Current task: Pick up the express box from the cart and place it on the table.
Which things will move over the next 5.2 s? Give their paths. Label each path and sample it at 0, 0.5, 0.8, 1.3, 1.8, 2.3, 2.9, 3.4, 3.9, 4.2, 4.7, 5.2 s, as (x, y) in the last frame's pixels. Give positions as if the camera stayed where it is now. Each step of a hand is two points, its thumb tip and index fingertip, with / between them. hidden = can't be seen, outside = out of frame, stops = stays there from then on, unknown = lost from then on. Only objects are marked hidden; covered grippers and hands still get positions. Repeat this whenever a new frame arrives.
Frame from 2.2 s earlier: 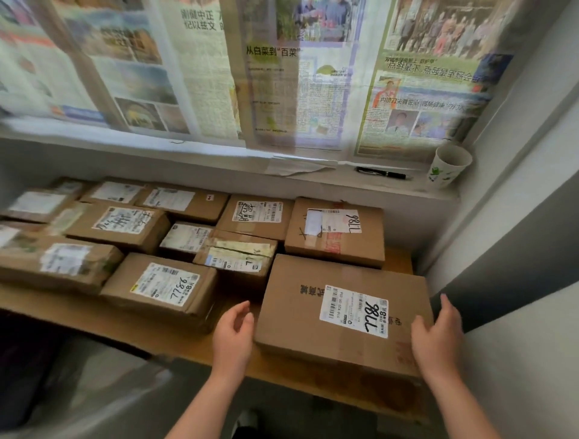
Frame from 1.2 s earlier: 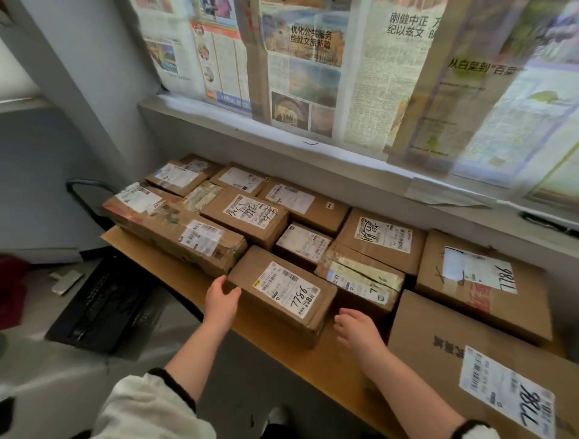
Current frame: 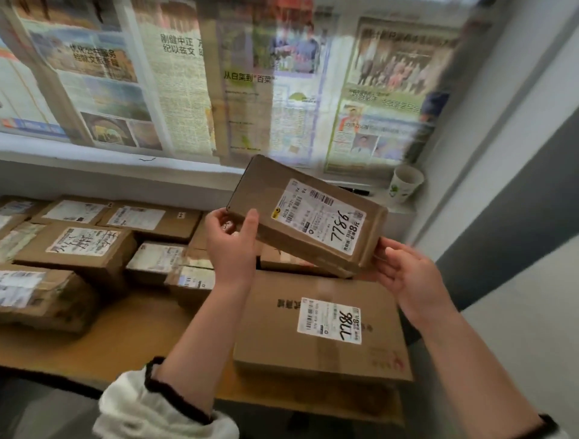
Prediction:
narrow cardboard box with yellow-marked 7786 label: (306, 215) (389, 225) (383, 221) (385, 228) (392, 255) (382, 263) (377, 268) stops
large flat cardboard box: (321, 324) (321, 324) (321, 324) (321, 324) (321, 324) (321, 324) (321, 324) (322, 347) (323, 346) (316, 343) stops
small cardboard box with yellowish tape: (193, 277) (193, 277) (193, 277) (193, 277) (193, 277) (193, 277) (193, 277) (193, 277) (193, 277) (212, 276) (203, 282) (133, 305)
left hand: (253, 209)/(233, 206) (355, 212)/(337, 204) (348, 204)/(334, 194) (359, 201)/(354, 189) (380, 209)/(378, 201) (371, 221)/(364, 211) (364, 235)/(361, 230) (236, 252)/(238, 249) (220, 312)/(212, 303) (168, 282)/(156, 264) (165, 296)/(176, 278) (91, 312)/(101, 303)
right hand: (385, 251)/(371, 240) (436, 263)/(433, 252) (422, 265)/(427, 254) (410, 266)/(432, 259) (405, 295)/(415, 295) (399, 299)/(403, 301) (398, 301)/(397, 305) (396, 331)/(394, 342) (398, 332)/(399, 343) (248, 265)/(250, 262) (231, 270)/(236, 274) (163, 289)/(169, 292)

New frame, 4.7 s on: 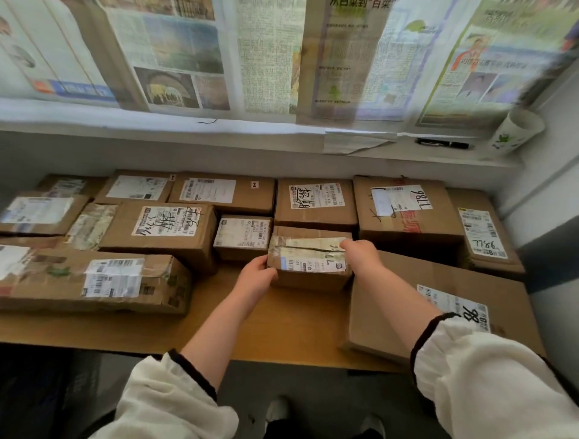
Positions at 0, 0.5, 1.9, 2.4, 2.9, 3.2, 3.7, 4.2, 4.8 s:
large flat cardboard box: (445, 310) (445, 310) (386, 313) (385, 286) (387, 288) (387, 287) (391, 283) stops
small cardboard box with yellowish tape: (310, 257) (250, 287) (255, 275) (255, 275) (255, 275) (255, 275) (255, 275) (247, 275) (263, 275)
left hand: (274, 274)/(276, 254) (206, 297)/(209, 286) (320, 307)/(297, 287) (324, 283)/(305, 266) (327, 289)/(309, 272) (326, 287)/(308, 269) (235, 272)/(225, 254) (209, 269)/(194, 258) (226, 272)/(219, 258)
right hand: (341, 243)/(340, 246) (279, 269)/(283, 271) (474, 337)/(474, 338) (463, 310)/(466, 304) (465, 315)/(470, 304) (465, 315)/(470, 303) (394, 277)/(395, 259) (275, 279)/(271, 280) (293, 281)/(294, 278)

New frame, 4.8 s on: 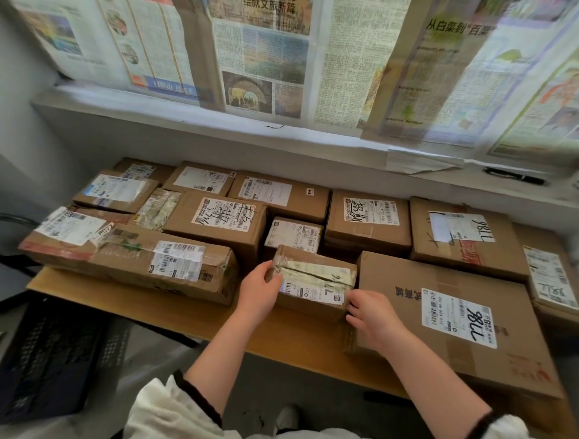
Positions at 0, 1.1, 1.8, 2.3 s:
long cardboard box with green mark: (167, 263) (175, 265) (208, 267) (233, 271)
left hand: (279, 272)/(272, 257) (119, 252)/(96, 236) (122, 244)/(125, 231) (144, 246)/(151, 233)
right hand: (344, 293)/(343, 290) (232, 280)/(232, 281) (236, 258)/(244, 258) (264, 262)/(270, 261)

